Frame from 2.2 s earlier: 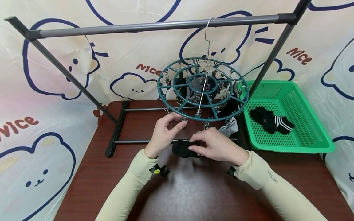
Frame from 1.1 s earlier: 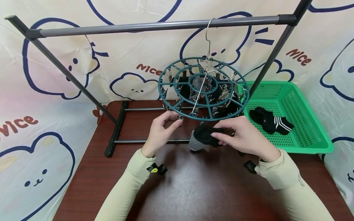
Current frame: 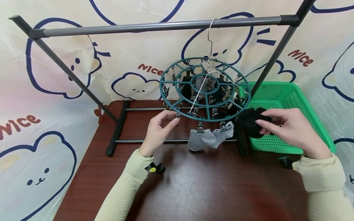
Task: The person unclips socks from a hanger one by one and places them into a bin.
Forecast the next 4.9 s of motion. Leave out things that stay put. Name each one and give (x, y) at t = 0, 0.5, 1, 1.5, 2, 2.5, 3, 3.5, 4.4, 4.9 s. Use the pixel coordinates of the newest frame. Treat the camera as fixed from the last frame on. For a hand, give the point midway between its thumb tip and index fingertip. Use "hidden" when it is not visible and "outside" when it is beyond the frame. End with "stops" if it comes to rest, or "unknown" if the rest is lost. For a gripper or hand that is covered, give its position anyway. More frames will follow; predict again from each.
black sock: (252, 122) (269, 110) (276, 103) (273, 102) (263, 110) (258, 116) (260, 118) (260, 119) (260, 123) (260, 125)
right hand: (254, 123) (270, 114) (277, 108) (273, 106) (263, 110) (257, 115) (258, 115) (259, 117) (254, 118) (254, 118)

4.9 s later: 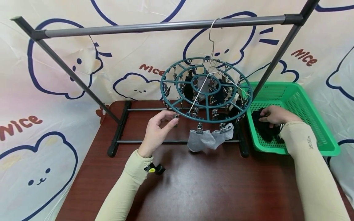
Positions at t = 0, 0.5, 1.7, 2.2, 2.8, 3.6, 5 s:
left hand: (174, 118) (173, 118) (173, 118) (173, 118) (172, 119) (173, 118) (200, 130)
right hand: (256, 119) (256, 118) (258, 112) (268, 100) (220, 129) (197, 136) (196, 138)

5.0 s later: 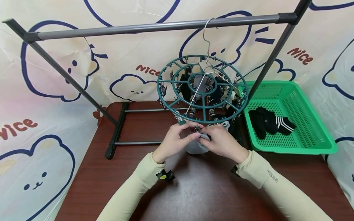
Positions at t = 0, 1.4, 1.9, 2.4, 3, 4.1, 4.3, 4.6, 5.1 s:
gray sock: (197, 145) (194, 148) (195, 149) (196, 152) (204, 151) (266, 117) (273, 113) (279, 114) (276, 125)
left hand: (197, 131) (195, 130) (194, 128) (193, 127) (185, 125) (172, 118) stops
right hand: (194, 138) (189, 140) (191, 143) (191, 149) (205, 148) (273, 108) (280, 105) (284, 107) (280, 117)

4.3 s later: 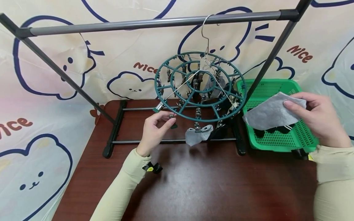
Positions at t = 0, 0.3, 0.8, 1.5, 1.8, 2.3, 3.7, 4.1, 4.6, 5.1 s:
gray sock: (273, 112) (279, 114) (276, 125) (275, 130) (274, 132) stops
left hand: (171, 117) (171, 118) (170, 117) (170, 118) (170, 118) (170, 118) (170, 119) (171, 118) (177, 123) (189, 131)
right hand: (280, 104) (283, 106) (279, 116) (287, 122) (287, 125) (287, 128) (274, 115) (229, 132) (201, 130) (198, 136)

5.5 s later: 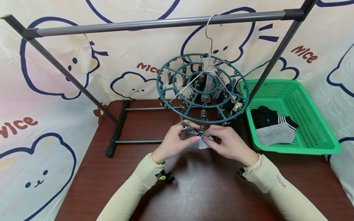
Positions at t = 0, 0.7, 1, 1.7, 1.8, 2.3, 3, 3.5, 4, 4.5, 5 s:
gray sock: (200, 142) (202, 143) (202, 144) (202, 144) (202, 144) (199, 145) (196, 151) (203, 152) (216, 148) (232, 141) (257, 124)
left hand: (197, 134) (202, 130) (202, 130) (200, 130) (200, 130) (198, 130) (193, 127) (184, 122) (176, 118) (173, 116) (171, 115)
right hand: (199, 140) (201, 142) (200, 143) (197, 141) (197, 142) (196, 145) (196, 150) (204, 152) (218, 149) (238, 141) (266, 128)

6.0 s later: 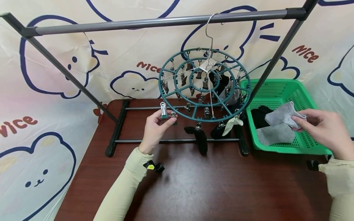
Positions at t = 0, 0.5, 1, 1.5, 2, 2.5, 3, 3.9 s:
gray sock: (284, 116) (286, 124) (279, 129) (277, 130) (279, 132) (280, 134) stops
right hand: (289, 118) (290, 122) (283, 127) (285, 130) (291, 133) (292, 134) (292, 135) (280, 117)

